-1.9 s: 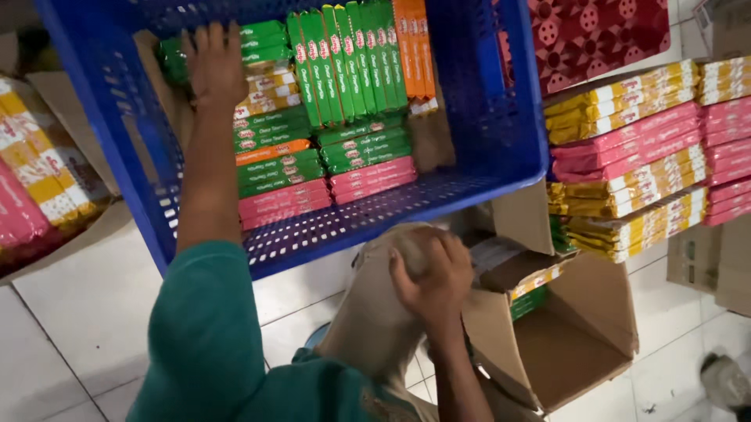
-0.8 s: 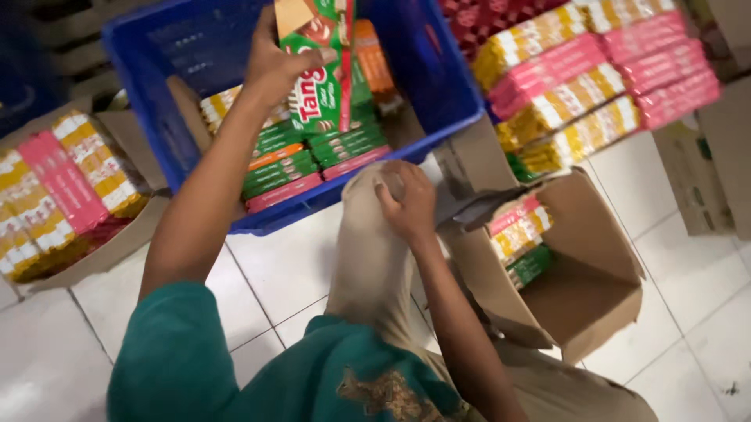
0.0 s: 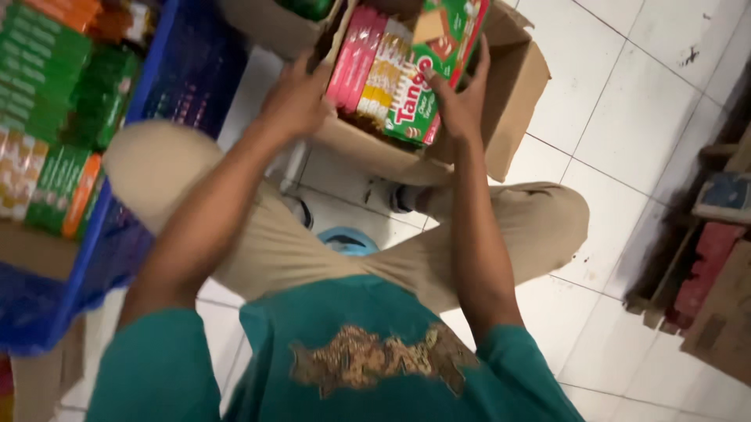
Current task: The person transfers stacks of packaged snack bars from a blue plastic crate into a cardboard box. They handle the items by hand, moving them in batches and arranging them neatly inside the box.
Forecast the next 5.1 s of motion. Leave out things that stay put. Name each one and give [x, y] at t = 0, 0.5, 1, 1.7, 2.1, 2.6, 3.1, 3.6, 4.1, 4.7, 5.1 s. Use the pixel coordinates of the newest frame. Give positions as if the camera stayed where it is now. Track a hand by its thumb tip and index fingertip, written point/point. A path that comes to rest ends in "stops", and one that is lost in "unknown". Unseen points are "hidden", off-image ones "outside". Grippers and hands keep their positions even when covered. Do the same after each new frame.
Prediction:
stack of green Tango wafer packs: [437, 68] [431, 74] [427, 74] [420, 72] stops
stack of green Tango wafer packs: [26, 111] [26, 111] [26, 111] [26, 111] [26, 111] [26, 111] [16, 105] [19, 119] outside [365, 54] [466, 81]
left hand: [329, 106]/[335, 62] [318, 105]/[341, 65] [323, 116]/[345, 65] [323, 108]/[350, 64] [310, 101]/[302, 69] [22, 91]/outside [46, 89]/[7, 94] [32, 120]/outside outside [333, 83]/[303, 3] [365, 115]/[362, 77]
right hand: [429, 73]/[481, 35] [407, 66]/[453, 41] [407, 60]/[436, 45] [385, 68]/[426, 49] [294, 49]/[297, 56] [129, 182]/[108, 154] [107, 166]/[107, 147] [107, 166]/[103, 143] [112, 169]/[95, 118] [373, 70]/[399, 18] [449, 72]/[505, 40]

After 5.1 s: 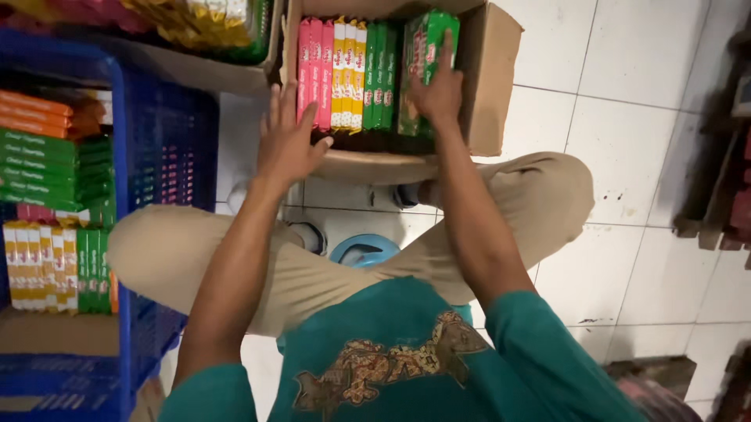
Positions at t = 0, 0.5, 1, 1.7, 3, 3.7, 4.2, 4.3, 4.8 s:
stack of green Tango wafer packs: [428, 73] [411, 74] [411, 73] [413, 79] stops
stack of green Tango wafer packs: [39, 184] [39, 184] [39, 184] [39, 184] [15, 202] outside [333, 103] [365, 88] [321, 70]
left hand: [331, 145]/[317, 106] [325, 142]/[317, 110] [329, 139]/[321, 108] [210, 173]/[213, 164] [35, 181]/outside outside [261, 140]/[254, 89] [290, 132]/[279, 99] [298, 144]/[296, 102]
right hand: [406, 70]/[456, 20] [392, 61]/[412, 30] [390, 53]/[413, 32] [187, 156]/[199, 164] [94, 279]/[105, 272] [83, 274]/[63, 224] [340, 134]/[363, 56] [368, 109]/[405, 44] [300, 66]/[331, 23]

